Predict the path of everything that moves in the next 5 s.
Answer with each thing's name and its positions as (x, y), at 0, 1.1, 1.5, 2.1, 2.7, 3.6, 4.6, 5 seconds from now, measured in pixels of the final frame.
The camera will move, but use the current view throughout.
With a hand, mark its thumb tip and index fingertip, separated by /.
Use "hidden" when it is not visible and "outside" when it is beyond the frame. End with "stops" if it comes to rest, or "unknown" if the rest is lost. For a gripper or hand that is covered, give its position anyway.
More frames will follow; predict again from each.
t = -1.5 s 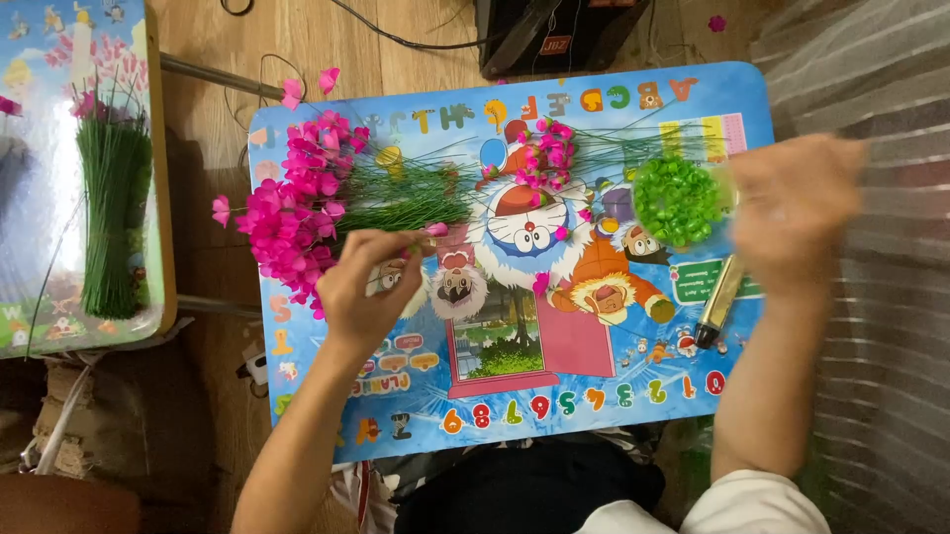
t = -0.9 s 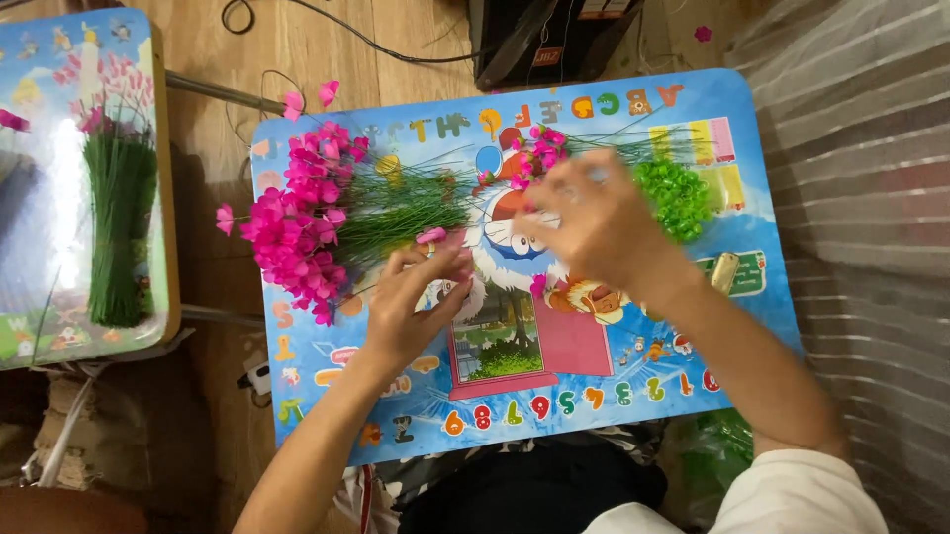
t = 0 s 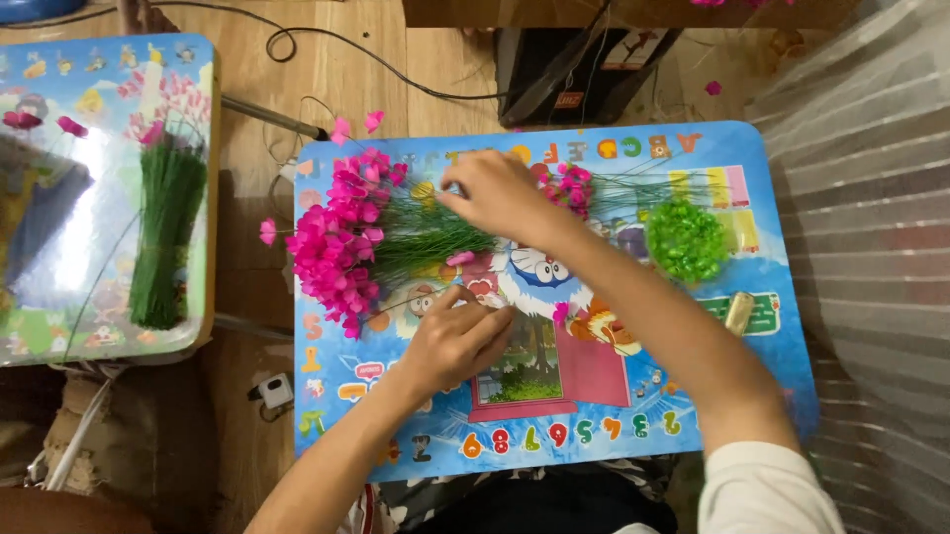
small bunch of pink flowers on wire stems: (359, 131) (453, 67) (534, 96) (668, 224) (486, 328) (473, 368) stops
pink flower on a wire stem: hidden hidden hidden hidden hidden (389, 309) (480, 294) (483, 277)
left hand: (510, 320)/(513, 316) (509, 320)/(509, 315) (489, 295)/(501, 285) (466, 266)/(468, 262) (439, 261)/(456, 259) (402, 271)/(416, 275) (494, 294)/(498, 292) (499, 294)/(488, 250)
right hand: (438, 198)/(443, 197) (450, 123)/(453, 121) (472, 173)/(478, 157) (567, 264)/(555, 260) (527, 359)/(525, 360) (541, 328)/(543, 322) (619, 254)/(615, 265) (621, 250)/(619, 265)

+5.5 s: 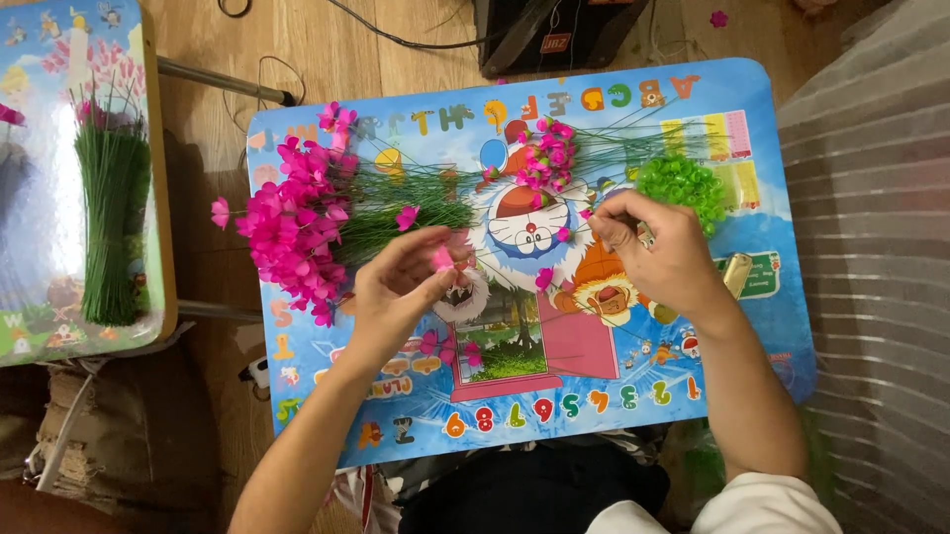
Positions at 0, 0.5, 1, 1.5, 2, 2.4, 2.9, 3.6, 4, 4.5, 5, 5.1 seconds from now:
pink flower on a wire stem: (442, 261) (453, 265) (439, 261) (447, 276) (459, 281) (451, 272) (451, 264) (451, 267) (453, 266) (454, 268) (455, 271) (457, 276)
left hand: (459, 276)/(445, 225) (453, 262)/(457, 242) (435, 257)/(442, 241) (453, 265)/(438, 223) (467, 279)/(456, 236) (450, 266)/(446, 228) (452, 266)/(448, 236) (457, 275)/(454, 244) (457, 275)/(457, 244) (460, 275)/(457, 247) stops
right hand: (594, 219)/(594, 234) (591, 220)/(593, 235) (585, 234)/(580, 247) (589, 219)/(578, 232) (602, 203)/(601, 213) (638, 189)/(646, 188) (674, 195)/(671, 178) (672, 198)/(687, 189) (672, 196)/(689, 185) (627, 187)/(629, 176) (613, 195)/(616, 186) (613, 194)/(616, 185)

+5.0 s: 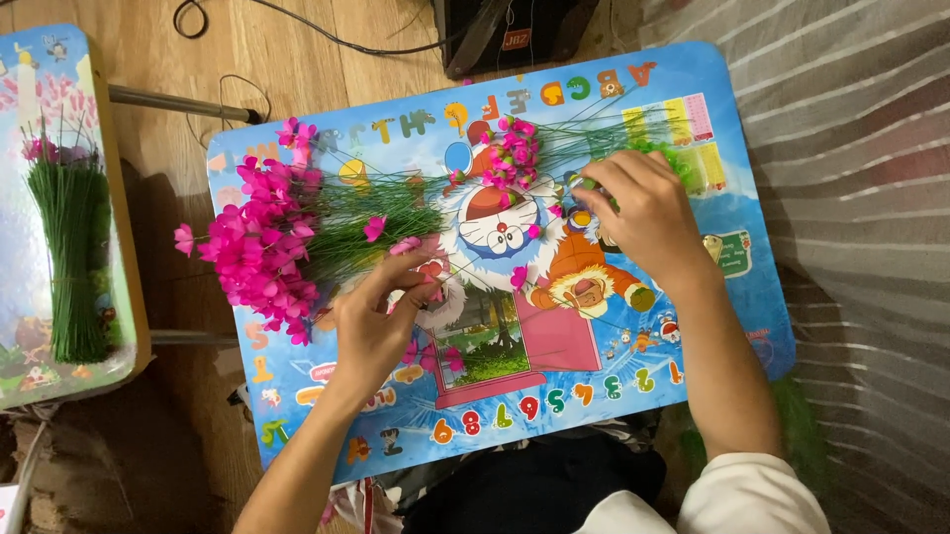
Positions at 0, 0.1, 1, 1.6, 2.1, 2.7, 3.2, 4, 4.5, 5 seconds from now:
pink flower on a wire stem: (426, 277) (429, 282) (443, 294) (446, 289) (449, 288) (447, 289) (451, 290) (449, 296) (447, 295) (447, 288)
small green plastic calyx: (588, 184) (589, 184) (513, 246) (464, 286) (464, 284) (460, 282) (462, 283) (462, 278) hidden hidden
left hand: (435, 283)/(429, 256) (435, 284)/(429, 257) (453, 298)/(455, 273) (445, 293)/(448, 272) (447, 293)/(452, 279) (441, 287)/(448, 273) (445, 292)/(454, 275) (454, 293)/(462, 275) (455, 301)/(462, 281) (445, 295)/(449, 282)
right hand: (578, 187)/(580, 179) (578, 186)/(579, 178) (461, 285)/(465, 296) (470, 281)/(462, 288) (472, 277)/(469, 288) (473, 282)/(474, 294) (472, 279)/(471, 292) (484, 272)/(464, 282) (483, 267)/(463, 276) (489, 270)/(467, 274)

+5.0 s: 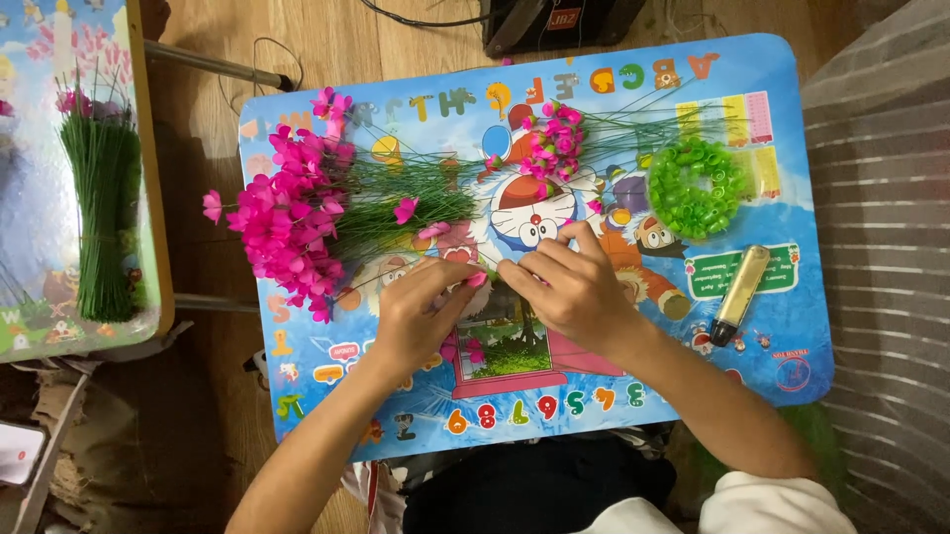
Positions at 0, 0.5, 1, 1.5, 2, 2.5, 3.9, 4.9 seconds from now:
left hand: (473, 285)/(479, 272) (477, 284)/(487, 284) (486, 291)/(488, 291) (484, 288)/(489, 288) (480, 283)/(492, 288) (482, 289)/(492, 290) (488, 297)/(491, 288) (484, 300)/(491, 290)
right hand: (522, 264)/(498, 266) (515, 268)/(492, 271) (508, 273)/(500, 285) (504, 281)/(498, 286) (513, 271)/(503, 277) (508, 272)/(493, 274) (518, 266)/(500, 278) (518, 265)/(505, 276)

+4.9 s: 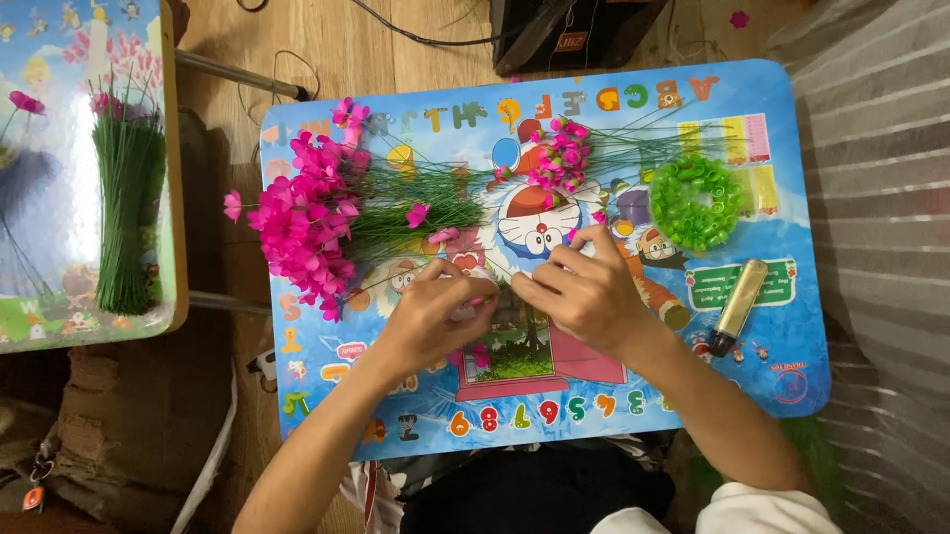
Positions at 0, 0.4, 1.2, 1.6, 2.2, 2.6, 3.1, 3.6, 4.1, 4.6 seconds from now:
pink flower on a wire stem: (481, 300) (482, 274) (534, 173) hidden hidden hidden hidden hidden hidden hidden
pink flower on a wire stem: (417, 215) (417, 215) (417, 215) (399, 262) hidden hidden hidden hidden hidden hidden
left hand: (491, 303)/(498, 293) (467, 276)/(483, 270) (465, 277)/(487, 273) (480, 281)/(500, 281) (478, 328)/(499, 278) (486, 286)/(500, 279) (479, 283)/(492, 275) (465, 281)/(486, 268) (454, 276)/(482, 264) (449, 269)/(473, 264)
right hand: (525, 271)/(512, 281) (586, 244)/(558, 251) (690, 151)/(683, 132) (691, 239)/(682, 213) (703, 234)/(698, 232) (705, 230)/(699, 203) (697, 201)/(703, 198) (600, 246)/(595, 228) (568, 270)/(557, 257) (566, 270)/(555, 256)

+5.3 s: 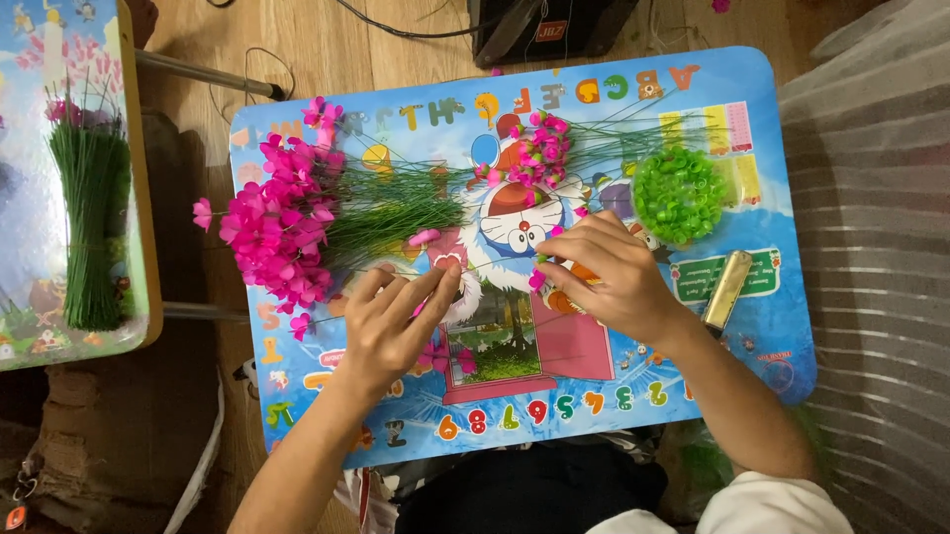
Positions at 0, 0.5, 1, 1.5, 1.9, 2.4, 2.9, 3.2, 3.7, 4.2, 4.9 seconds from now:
pink flower on a wire stem: hidden hidden hidden hidden hidden hidden hidden hidden (443, 283) (420, 315) (474, 309)
small green plastic calyx: (540, 258) (542, 255) (540, 256) (519, 286) (502, 310) (503, 302) (471, 279) (470, 281) (469, 277) (480, 283) (493, 303)
left hand: (433, 281)/(464, 270) (443, 279)/(465, 274) (441, 275)/(459, 272) (456, 282)/(470, 281) (500, 312)/(505, 307) (486, 300)/(494, 299) (451, 276)/(460, 278) (460, 284)/(462, 274) (459, 290)/(459, 275) (459, 287)/(472, 288) (493, 312)/(495, 297)
right hand: (540, 263)/(535, 250) (540, 262)/(536, 246) (543, 262)/(536, 246) (530, 265)/(527, 260) (499, 311)/(493, 301) (512, 305)/(507, 300) (534, 283)/(530, 285) (542, 277)/(532, 283) (556, 246)/(548, 268) (516, 278)/(513, 264) (505, 287)/(487, 287)

